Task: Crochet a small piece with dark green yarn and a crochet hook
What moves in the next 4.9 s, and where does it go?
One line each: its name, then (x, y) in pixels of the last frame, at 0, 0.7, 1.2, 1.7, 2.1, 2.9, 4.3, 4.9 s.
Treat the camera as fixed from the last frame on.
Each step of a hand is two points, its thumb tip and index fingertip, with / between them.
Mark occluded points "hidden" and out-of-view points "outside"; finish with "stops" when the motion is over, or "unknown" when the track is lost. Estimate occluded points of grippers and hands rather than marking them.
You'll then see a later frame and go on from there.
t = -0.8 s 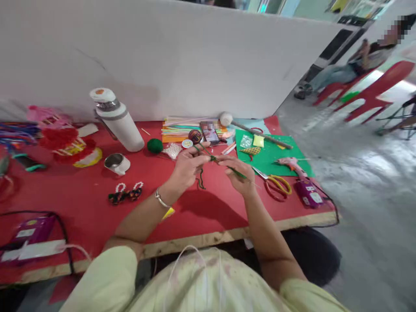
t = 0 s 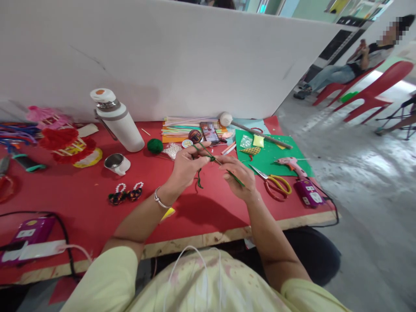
green-handled crochet hook: (234, 177) (237, 177) (235, 178) (236, 178) (240, 180) (234, 169) stops
left hand: (212, 159)/(211, 146) (214, 160)/(214, 148) (215, 160)/(215, 148) (216, 162)/(216, 149) (212, 163)/(213, 153) (217, 163)/(218, 155) (217, 161)/(215, 149) (215, 160)/(214, 148)
right hand: (223, 177)/(218, 169) (227, 177)/(221, 171) (224, 178)/(219, 171) (225, 180)/(219, 173) (227, 178)/(220, 174) (235, 164)/(225, 166) (233, 161)/(224, 158) (234, 164)/(223, 160)

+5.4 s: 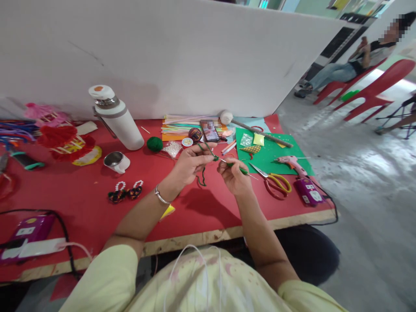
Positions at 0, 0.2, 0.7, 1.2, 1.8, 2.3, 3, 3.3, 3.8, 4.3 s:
green-handled crochet hook: (237, 167) (239, 168) (244, 172) (239, 170) (230, 171) (227, 163) (229, 163) (230, 164) (237, 168) (244, 174)
left hand: (215, 160)/(216, 147) (215, 160)/(216, 148) (214, 161)/(217, 150) (220, 166)/(222, 154) (217, 155)/(213, 146) (216, 152)/(208, 138) (217, 156)/(212, 142) (217, 156)/(213, 142) (218, 159)/(215, 146) (217, 162)/(216, 151)
right hand: (234, 164)/(227, 161) (231, 166)/(227, 163) (228, 171)/(227, 168) (233, 166)/(224, 165) (223, 159)/(219, 153) (228, 152)/(223, 153) (229, 154)/(224, 155) (231, 154)/(225, 156) (233, 165)/(227, 160) (228, 174)/(226, 166)

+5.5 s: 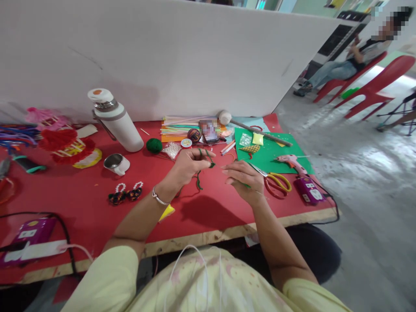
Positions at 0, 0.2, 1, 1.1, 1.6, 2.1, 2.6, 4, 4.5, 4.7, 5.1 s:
green-handled crochet hook: (242, 182) (243, 176) (241, 183) (241, 184) (243, 179) (243, 180) (240, 182) (244, 187) (244, 192) (246, 186) (244, 175)
right hand: (222, 182)/(223, 174) (228, 172)/(225, 166) (220, 179)/(218, 173) (220, 180)/(217, 174) (226, 178)/(225, 170) (224, 178)/(223, 171) (222, 180)/(220, 173) (223, 185)/(221, 179) (224, 185)/(219, 183) (226, 185)/(222, 178) (231, 170)/(227, 167)

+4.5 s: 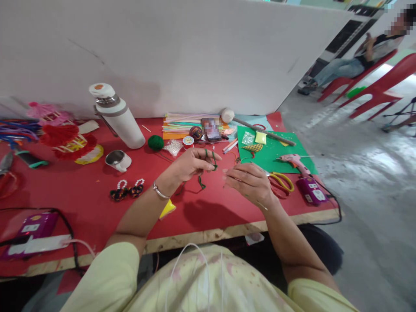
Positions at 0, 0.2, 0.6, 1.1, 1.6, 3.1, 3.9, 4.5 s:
green-handled crochet hook: (247, 192) (250, 185) (248, 174) (250, 172) (249, 174) (235, 167) (243, 172) (247, 179)
small dark green crochet piece: (215, 166) (215, 166) (216, 162) (220, 160) (219, 162) (215, 155) (214, 159) (214, 166)
left hand: (215, 169)/(220, 161) (214, 170)/(219, 162) (216, 164)/(220, 153) (219, 162)/(221, 153) (219, 163)/(221, 154) (216, 158)/(214, 148) (213, 162)/(218, 148) (212, 167)/(218, 158)
right hand: (227, 184)/(222, 182) (228, 184)/(225, 177) (234, 169)/(230, 165) (239, 168)/(234, 164) (237, 169)/(234, 166) (229, 158)/(222, 158) (230, 172)/(228, 165) (231, 183)/(230, 174)

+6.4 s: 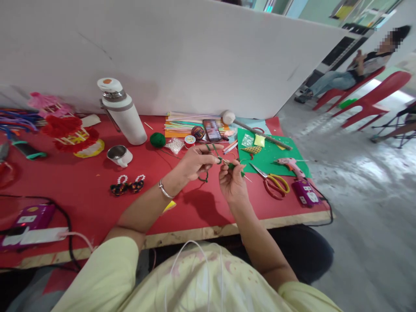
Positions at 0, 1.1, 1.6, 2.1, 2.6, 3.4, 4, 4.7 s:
green-handled crochet hook: (235, 168) (251, 173) (243, 169) (232, 154) (223, 143) (232, 165) (230, 169) (230, 159)
small dark green crochet piece: (220, 160) (221, 169) (221, 162) (212, 151) (205, 143) (210, 160) (210, 165) (211, 154)
left hand: (221, 161)/(223, 149) (221, 171)/(228, 163) (224, 159)/(224, 155) (214, 147)/(213, 142) (206, 140)/(205, 137) (212, 159)/(207, 153) (211, 164)/(206, 161) (213, 152)/(205, 151)
right hand: (239, 162)/(232, 163) (244, 173)/(237, 171) (232, 167)/(228, 162) (224, 143)/(218, 129) (213, 138)/(212, 125) (217, 161)/(214, 158) (210, 169)/(210, 161) (213, 157)/(214, 154)

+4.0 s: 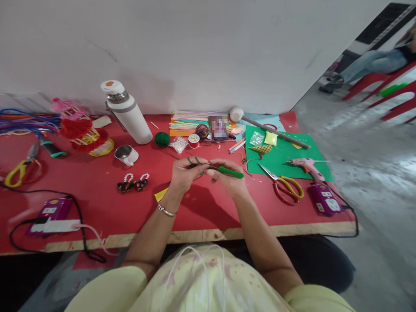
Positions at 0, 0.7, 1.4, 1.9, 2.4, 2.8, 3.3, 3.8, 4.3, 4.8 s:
green-handled crochet hook: (230, 172) (231, 161) (229, 143) (231, 145) (231, 145) (233, 146) (234, 143) (228, 149) (229, 150) (233, 151)
small dark green crochet piece: (208, 167) (210, 156) (210, 140) (213, 144) (214, 144) (215, 144) (215, 140) stops
left hand: (209, 167)/(204, 163) (211, 153)/(204, 153) (211, 139)/(206, 139) (214, 142)/(209, 141) (214, 140)/(211, 139) (216, 141)/(213, 140) (216, 141)/(213, 134) (213, 140)/(210, 132) stops
right hand: (207, 172)/(209, 163) (212, 159)/(214, 155) (209, 143)/(214, 140) (218, 142)/(217, 145) (215, 146)/(219, 142) (219, 141)/(217, 145) (221, 138)/(218, 139) (214, 146)/(214, 143) (214, 145)/(217, 142) (221, 144)/(217, 143)

